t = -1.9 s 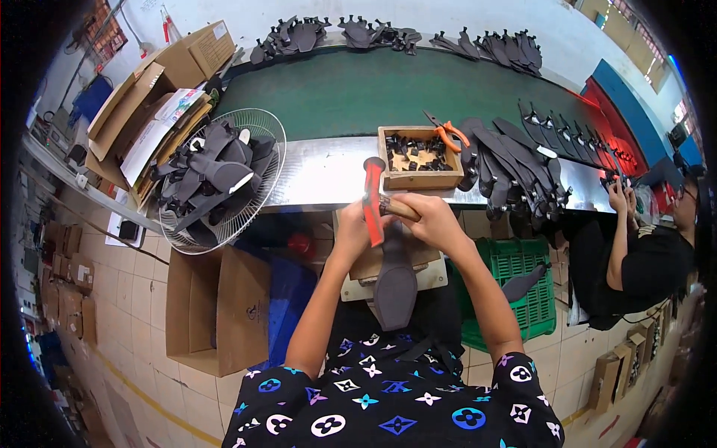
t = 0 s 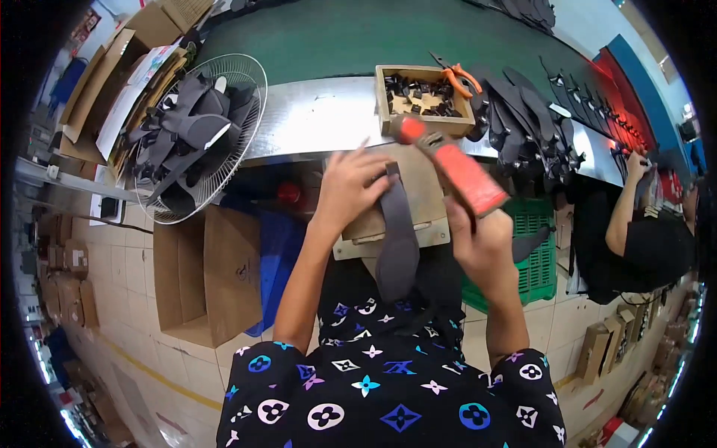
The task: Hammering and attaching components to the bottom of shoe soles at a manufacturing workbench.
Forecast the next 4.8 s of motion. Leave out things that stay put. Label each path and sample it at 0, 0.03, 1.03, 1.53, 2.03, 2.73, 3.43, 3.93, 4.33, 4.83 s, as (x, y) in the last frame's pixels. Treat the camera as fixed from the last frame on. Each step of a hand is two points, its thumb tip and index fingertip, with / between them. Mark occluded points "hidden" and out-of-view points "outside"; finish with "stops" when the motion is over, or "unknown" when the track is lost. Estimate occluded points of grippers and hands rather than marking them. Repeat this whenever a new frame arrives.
red-headed hammer with wooden handle: (457, 185) (459, 177) (414, 210) (414, 210) (414, 210) (414, 210) (527, 280) (524, 202) (510, 127) (454, 125)
black heeled shoe sole: (397, 237) (399, 240) (428, 361) (420, 337) (252, 188) (195, 105) stops
black heeled shoe sole: hidden hidden hidden hidden (544, 119) (345, 170) (409, 224) stops
small black heel tip: (392, 169) (395, 176) (449, 300) (441, 286) hidden hidden hidden hidden hidden hidden
small black heel tip: hidden hidden hidden hidden hidden hidden hidden hidden (451, 145) (408, 157)
left hand: (393, 183)/(384, 168) (394, 185)/(386, 171) (452, 325)/(468, 304) (438, 302)/(448, 272) (248, 154)/(244, 136) (350, 165)/(325, 137) (406, 100)/(401, 91) (423, 97)/(415, 90) (436, 149)/(431, 145) (409, 163)/(404, 148)
right hand: (445, 200)/(448, 166) (452, 200)/(457, 160) (478, 284)/(424, 307) (440, 293)/(424, 273) (542, 138)/(555, 131) (406, 237)/(411, 150) (509, 286)/(497, 291) (496, 206)/(486, 205) (473, 150)/(460, 146) (421, 160)/(416, 158)

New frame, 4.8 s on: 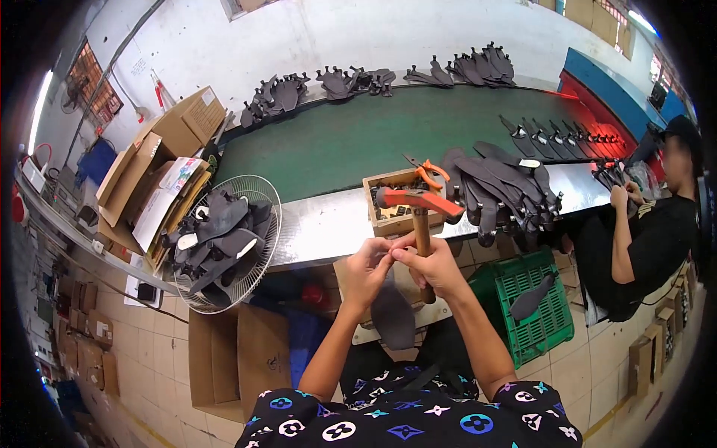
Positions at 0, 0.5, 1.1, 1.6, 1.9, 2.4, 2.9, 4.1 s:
red-headed hammer with wooden handle: (420, 217) (438, 229) (463, 256) (413, 219) (396, 225) (381, 255) (420, 247) (391, 272)
black heeled shoe sole: (391, 311) (391, 311) (391, 311) (387, 295) (403, 308) (406, 315) (407, 314) (407, 379)
small black heel tip: (391, 251) (406, 263) (414, 281) (383, 240) (384, 248) (386, 256) (388, 263) (402, 331)
left hand: (394, 255)/(389, 244) (397, 273)/(393, 258) (408, 289)/(407, 287) (381, 241)/(368, 228) (387, 265)/(379, 255) (389, 270)/(378, 257) (386, 271)/(388, 259) (399, 352)/(403, 347)
right hand: (398, 252)/(396, 251) (412, 255)/(407, 254) (422, 289)/(420, 278) (398, 250)/(396, 243) (388, 255)/(388, 248) (394, 268)/(389, 254) (421, 282)/(423, 257) (419, 289)/(410, 264)

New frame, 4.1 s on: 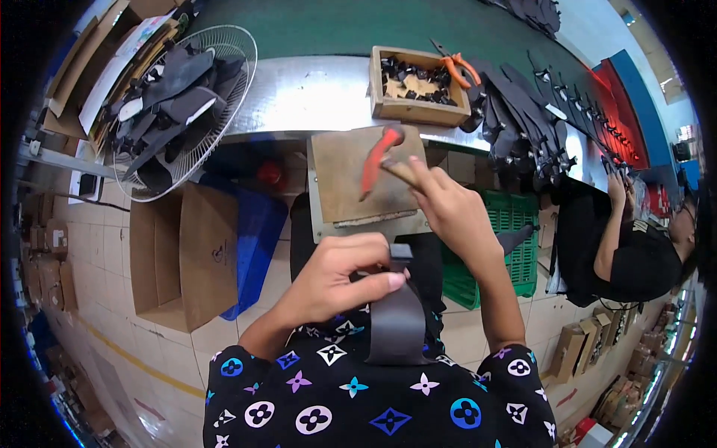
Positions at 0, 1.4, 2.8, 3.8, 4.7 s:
red-headed hammer with wooden handle: (394, 167) (420, 204) (420, 204) (492, 273) (484, 187)
black heeled shoe sole: (397, 319) (513, 262) (509, 245) stops
black heeled shoe sole: hidden hidden (501, 112) (377, 211) (377, 211)
left hand: (394, 283)/(396, 273) (447, 265)/(451, 219) (455, 146)/(451, 69) (401, 92)/(398, 87) (407, 200)/(418, 184)
right hand: (419, 197)/(417, 164) (575, 259)/(579, 249) (525, 84)/(519, 106) (474, 267)/(470, 260) (437, 198)/(433, 179)

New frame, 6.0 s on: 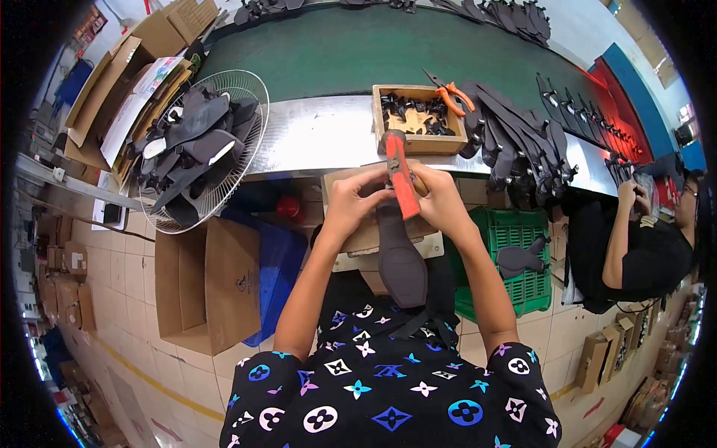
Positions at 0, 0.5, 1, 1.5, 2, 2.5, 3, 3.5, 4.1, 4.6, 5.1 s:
red-headed hammer with wooden handle: (404, 177) (421, 168) (469, 201) (437, 200) (401, 222) (401, 222) (401, 222) (401, 222) (401, 222) (401, 222) (484, 285)
black heeled shoe sole: (399, 253) (398, 251) (399, 246) (400, 254) (394, 352) (394, 391) (399, 400) (409, 359) (204, 161) (200, 139) (200, 139)
black heeled shoe sole: hidden hidden hidden hidden hidden hidden hidden hidden (539, 124) (410, 170) (366, 222)
small black heel tip: hidden (390, 182) (389, 182) (400, 226) (416, 293) (446, 365) (446, 353) hidden hidden hidden hidden
left hand: (387, 192)/(385, 171) (385, 192)/(387, 178) (389, 202)/(363, 145) (388, 202)/(387, 183) (412, 315)/(421, 322) (426, 381)/(436, 379) (426, 375)/(422, 366) (421, 322)/(428, 310) (173, 150)/(167, 151) (419, 185)/(393, 130) (367, 170)/(347, 148)
right hand: (410, 191)/(401, 171) (422, 181)/(421, 166) (446, 218)/(454, 188) (433, 214)/(431, 193) (421, 281)/(408, 254) (446, 371)/(437, 348) (453, 363)/(433, 332) (426, 306)/(411, 296) (547, 125)/(555, 123) (442, 183)/(446, 149) (477, 296)/(485, 301)

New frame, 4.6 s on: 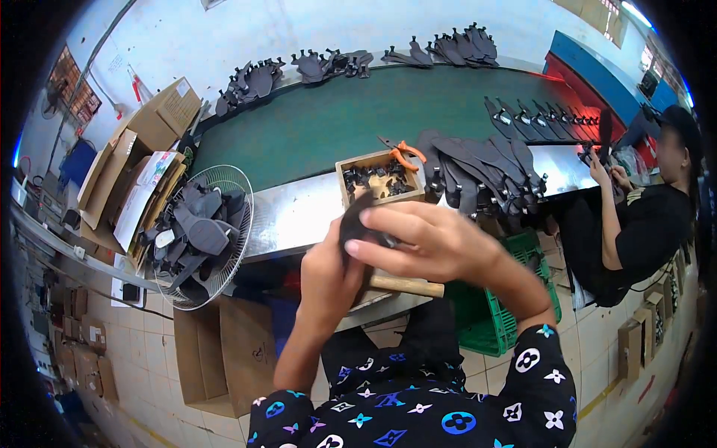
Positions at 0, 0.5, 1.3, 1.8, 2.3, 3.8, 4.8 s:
red-headed hammer with wooden handle: (392, 283) (478, 318) (429, 206) (390, 209) (489, 237) (458, 283) (365, 233)
black heeled shoe sole: (358, 237) (350, 285) (354, 300) (334, 283) (335, 275) (335, 275) (380, 305)
small black heel tip: hidden hidden (385, 211) (353, 248) hidden (396, 283) hidden
left hand: (370, 247)/(339, 208) (343, 240)/(322, 225) (375, 205)/(379, 207) (330, 227)/(319, 223) (386, 251)/(388, 239) (376, 284)/(393, 281) (366, 256)/(360, 243)
right hand: (383, 243)/(368, 218) (474, 330)/(483, 333) (401, 226)/(406, 212) (360, 230)/(363, 226) (454, 241)/(449, 226) (386, 303)/(390, 277) (369, 245)/(371, 236)

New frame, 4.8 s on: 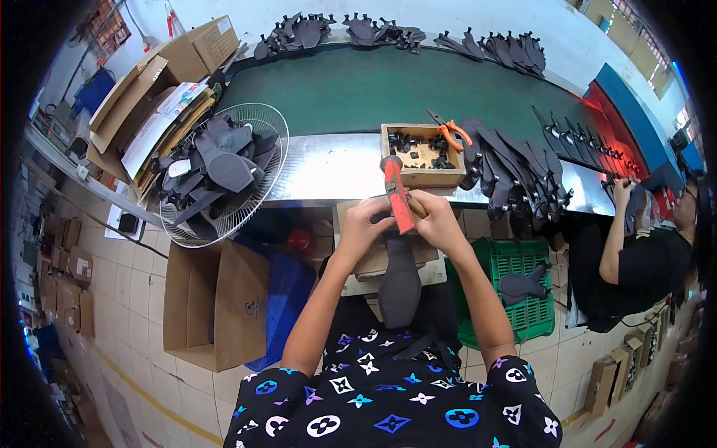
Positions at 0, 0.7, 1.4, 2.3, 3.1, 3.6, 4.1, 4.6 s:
red-headed hammer with wooden handle: (401, 198) (443, 205) (514, 238) (404, 254) stops
orange-handled pliers: (449, 131) (449, 131) (449, 131) (449, 131) (449, 131) (449, 131) (461, 114) (477, 314)
black heeled shoe sole: (399, 276) (399, 273) (399, 273) (386, 366) (387, 392) (397, 351) (400, 361) (413, 364)
small black heel tip: hidden (395, 212) (392, 215) (435, 339) (456, 395) (407, 302) (403, 305) (418, 319)
left hand: (394, 222)/(391, 208) (395, 220)/(395, 211) (397, 236)/(381, 189) (417, 352)/(431, 358) (420, 399)/(422, 398) (411, 318)/(421, 321) (403, 321)/(404, 338) (418, 333)/(424, 341)
right hand: (403, 211)/(406, 202) (435, 236)/(438, 219) (469, 253)/(466, 230) (436, 347)/(417, 322) (450, 388)/(441, 362) (470, 167)/(479, 164) (460, 127)/(463, 127) (512, 327)/(472, 313)

